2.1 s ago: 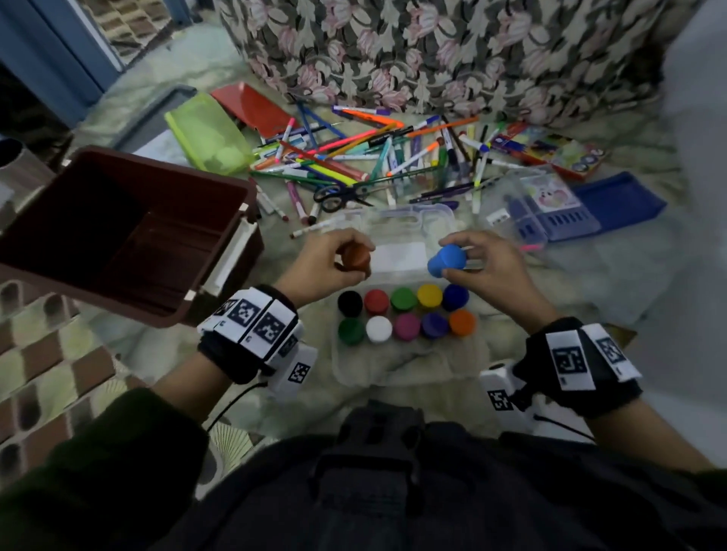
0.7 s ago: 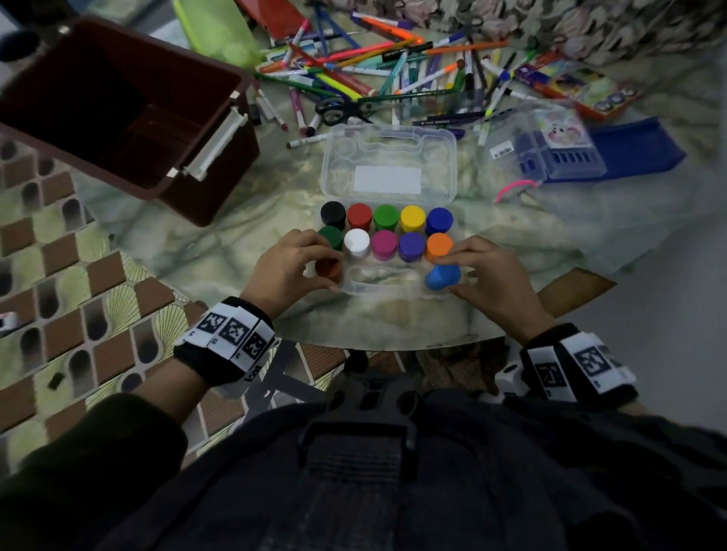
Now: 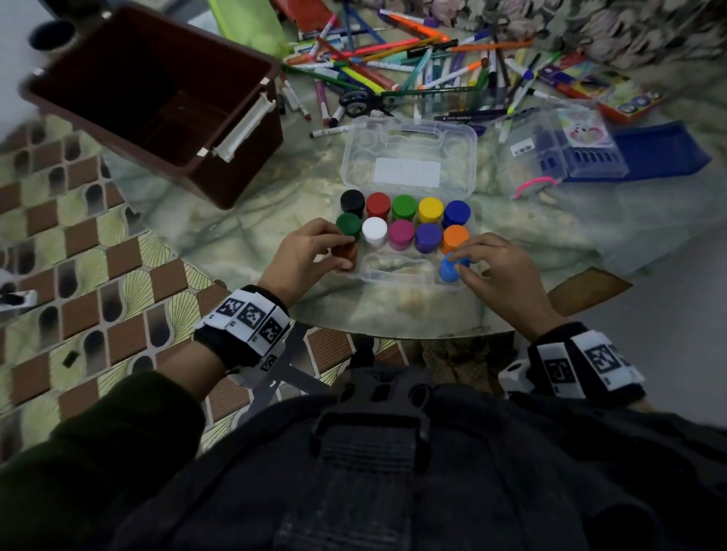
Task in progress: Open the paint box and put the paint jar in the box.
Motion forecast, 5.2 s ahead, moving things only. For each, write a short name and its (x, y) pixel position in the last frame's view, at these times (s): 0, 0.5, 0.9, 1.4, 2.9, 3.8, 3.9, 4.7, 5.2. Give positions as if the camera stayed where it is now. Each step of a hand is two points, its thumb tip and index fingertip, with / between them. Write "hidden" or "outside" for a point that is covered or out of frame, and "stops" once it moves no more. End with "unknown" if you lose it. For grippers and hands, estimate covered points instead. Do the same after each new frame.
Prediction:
brown paint jar: (344, 252) (346, 257) (346, 254) (346, 254) (325, 213) (323, 215) stops
light blue paint jar: (452, 268) (453, 267) (453, 267) (453, 267) (416, 257) (419, 258) stops
clear plastic paint box: (404, 219) (404, 219) (404, 219) (406, 210) (379, 217) (380, 218) stops
left hand: (347, 269)/(351, 241) (350, 245)/(349, 238) (345, 164)/(336, 159) (358, 154)/(344, 145) (325, 213)/(340, 174) (323, 253)/(341, 182) (323, 251)/(341, 182) (327, 190)/(327, 167) (341, 197)/(337, 178)
right hand: (462, 265)/(452, 259) (471, 236)/(461, 224) (456, 191)/(476, 180) (462, 175)/(480, 174) (414, 247)/(448, 212) (401, 283)/(431, 225) (400, 282)/(430, 225) (433, 235)/(464, 229) (426, 226)/(450, 233)

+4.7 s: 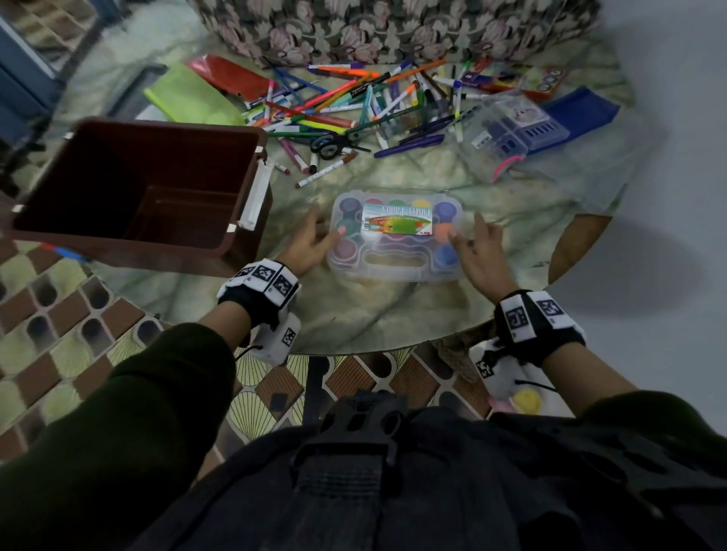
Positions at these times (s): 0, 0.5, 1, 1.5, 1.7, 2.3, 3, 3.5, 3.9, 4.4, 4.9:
brown paint jar: (345, 250) (342, 255) (337, 245) (355, 218) (358, 225) (307, 220) (313, 271) (315, 274) (318, 276) (318, 276) (288, 281)
light blue paint jar: (446, 257) (445, 263) (473, 250) (511, 222) (517, 225) (471, 211) (411, 239) (425, 261) (426, 272) (426, 272) (401, 274)
clear plastic paint box: (396, 235) (398, 235) (409, 224) (438, 196) (443, 198) (394, 190) (370, 233) (371, 245) (373, 250) (373, 250) (344, 254)
brown plastic bin: (145, 193) (145, 193) (145, 193) (212, 206) (236, 213) (280, 222) (388, 234) (387, 234) (384, 236) (387, 236) (363, 240)
left hand: (340, 229)/(327, 210) (354, 231)/(339, 216) (308, 206)/(298, 173) (314, 213)/(315, 188) (312, 210)/(318, 196) (174, 201)/(167, 191) (276, 231)/(274, 217) (276, 230)/(273, 216) (276, 227)/(270, 213) (298, 228)/(269, 187) (256, 228)/(237, 205)
right hand: (450, 234)/(469, 221) (440, 229)/(458, 229) (472, 190)/(470, 171) (508, 152)/(501, 141) (512, 153)/(505, 138) (463, 143)/(454, 134) (403, 187)/(438, 184) (421, 215)/(418, 219) (427, 217)/(421, 221) (483, 233)/(502, 185) (459, 212)/(468, 166)

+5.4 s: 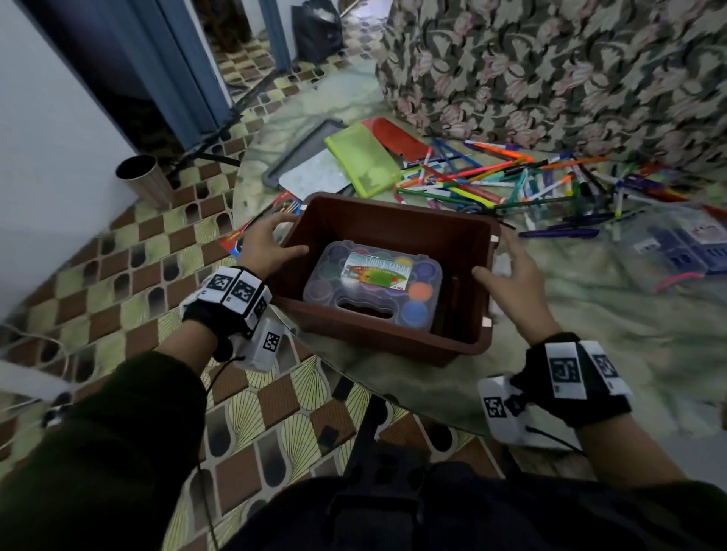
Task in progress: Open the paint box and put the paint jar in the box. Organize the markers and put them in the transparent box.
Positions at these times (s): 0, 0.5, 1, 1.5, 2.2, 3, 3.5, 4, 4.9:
brown paint jar: (319, 290) (296, 262) (297, 263) (297, 263) hidden hidden hidden hidden hidden
light blue paint jar: (415, 314) (380, 290) stops
clear plastic paint box: (373, 284) (347, 260) stops
brown plastic bin: (384, 276) (359, 252) (356, 251) (352, 260) stops
clear marker case with pink handle: (682, 244) (682, 244) (682, 244) (682, 244) (682, 244) (682, 241) outside (574, 274) (549, 298)
white marker with brown cap: hidden hidden hidden (473, 236) (473, 236) (473, 236) (473, 236) (473, 236) (454, 240)
left hand: (307, 248)/(299, 220) (284, 217)/(281, 194) (297, 229)/(292, 200) (533, 339)/(542, 302) (604, 322)/(605, 293) (673, 286)/(664, 230) (695, 180)/(687, 169) (552, 221)/(546, 223) (486, 237)/(487, 225)
right hand: (476, 266)/(501, 225) (434, 247)/(465, 210) (443, 251)/(461, 217) (585, 355)/(592, 317) (722, 389)/outside (708, 283)/(719, 242) outside (622, 244)/(618, 230) (627, 195)/(628, 193)

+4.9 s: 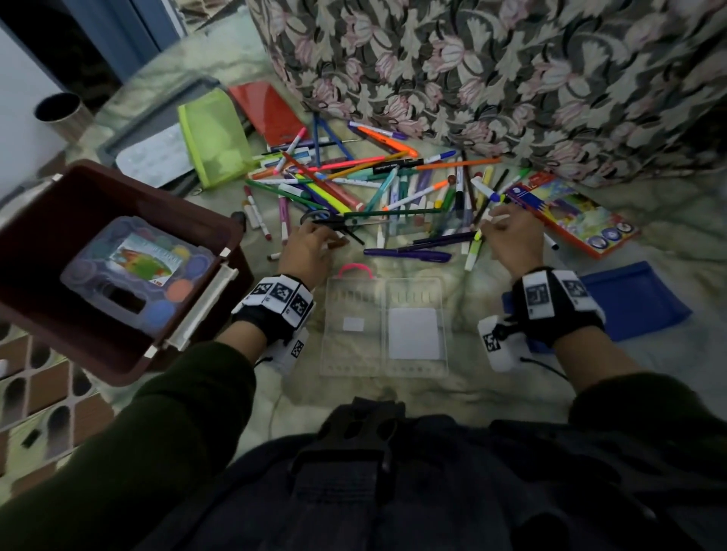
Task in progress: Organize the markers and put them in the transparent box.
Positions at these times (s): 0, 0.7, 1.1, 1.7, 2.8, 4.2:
white marker with brown cap: (279, 255) (344, 240) (426, 316) (426, 333) stops
white marker with yellow cap: (480, 222) (481, 227) (467, 287) (435, 329) stops
white marker with orange cap: (416, 195) (416, 195) (416, 195) (416, 195) (416, 195) (456, 180)
white marker with black cap: (543, 235) (543, 235) (543, 235) (543, 235) (543, 235) (528, 213)
left hand: (321, 252)/(332, 236) (350, 245)/(355, 237) (428, 281)/(434, 260) (427, 303)/(423, 284) (427, 327)/(424, 295) (445, 189)/(448, 178)
right hand: (481, 218)/(489, 213) (474, 239)/(476, 235) (458, 320)/(464, 317) (438, 352)/(443, 334) (432, 330)/(431, 311) (531, 223)/(534, 234)

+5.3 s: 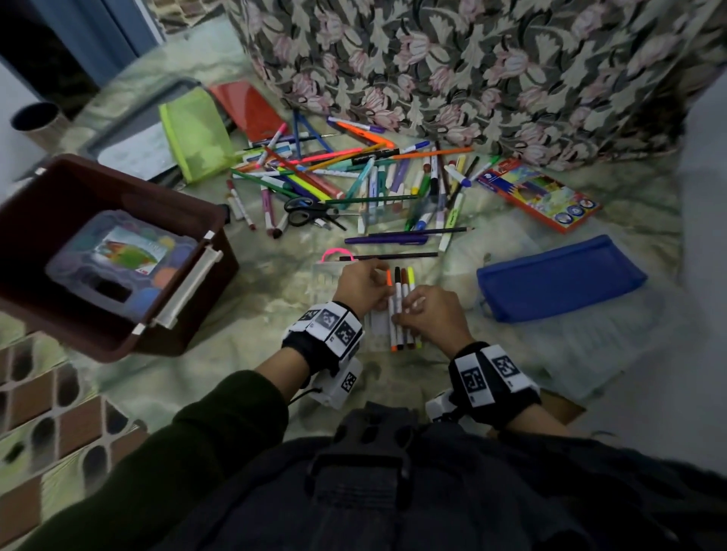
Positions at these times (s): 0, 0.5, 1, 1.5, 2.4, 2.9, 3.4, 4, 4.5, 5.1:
white marker with light blue cap: hidden hidden hidden hidden hidden hidden (339, 175) (348, 165) (364, 173) (376, 301)
white marker with green cap: (485, 169) (485, 169) (485, 169) (485, 169) (485, 169) (485, 169) (486, 165) (473, 178) (430, 163) (384, 298)
left hand: (388, 287)/(386, 267) (396, 310)/(388, 267) (391, 312)/(388, 272) (393, 305)/(388, 272) (394, 301)/(389, 276) (344, 184)/(350, 178) (319, 172)/(322, 169) (344, 159)/(338, 156) (368, 157)/(362, 134) (377, 282)/(377, 256)
right hand: (391, 317)/(401, 309) (394, 315)/(392, 289) (388, 309)/(389, 278) (393, 311)/(393, 278) (396, 310)/(396, 271) (478, 185)/(472, 182) (476, 175)/(475, 177) (465, 184)/(482, 171) (427, 169)/(427, 161) (379, 297)/(375, 246)

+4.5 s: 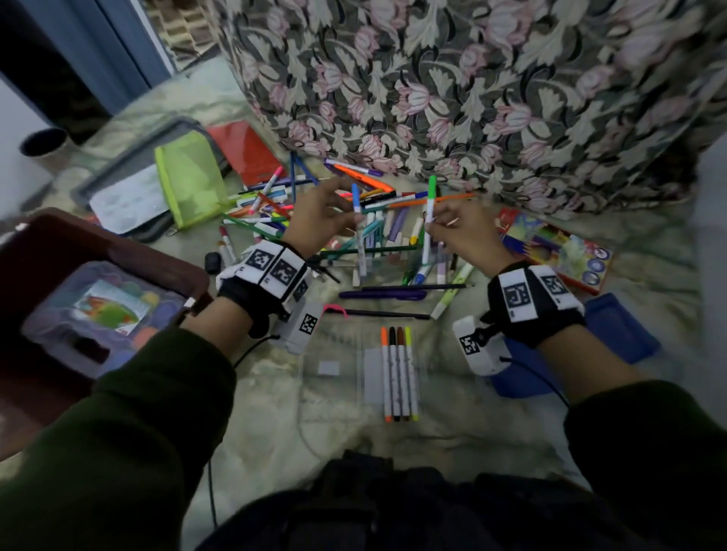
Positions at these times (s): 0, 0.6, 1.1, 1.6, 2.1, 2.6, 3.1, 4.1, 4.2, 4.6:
white marker with light blue cap: (359, 229) (370, 364) (369, 373) stops
white marker with green cap: (428, 219) (379, 364) (377, 373) stops
white marker with red cap: (228, 244) (228, 244) (228, 244) (228, 244) (228, 244) (228, 244) (228, 244) (250, 232) (261, 236) (270, 234)
white marker with dark blue cap: (404, 196) (404, 196) (404, 196) (404, 196) (404, 196) (404, 196) (404, 196) (397, 210) (397, 209) (385, 204)
left hand: (362, 214)/(356, 189) (372, 345)/(372, 314) (372, 370)/(367, 324) (373, 370)/(366, 323) (372, 373)/(365, 323) (373, 375)/(366, 323) (350, 335)/(357, 318) (261, 235)/(242, 224) (264, 237)/(252, 238) (268, 229)/(268, 220)
right hand: (425, 226)/(425, 216) (373, 362)/(370, 304) (369, 378)/(374, 320) (371, 378)/(371, 329) (377, 396)/(373, 342) (375, 388)/(375, 331) (383, 336)/(378, 325) (419, 209)/(410, 207) (414, 208)/(406, 205) (387, 181)/(384, 175)

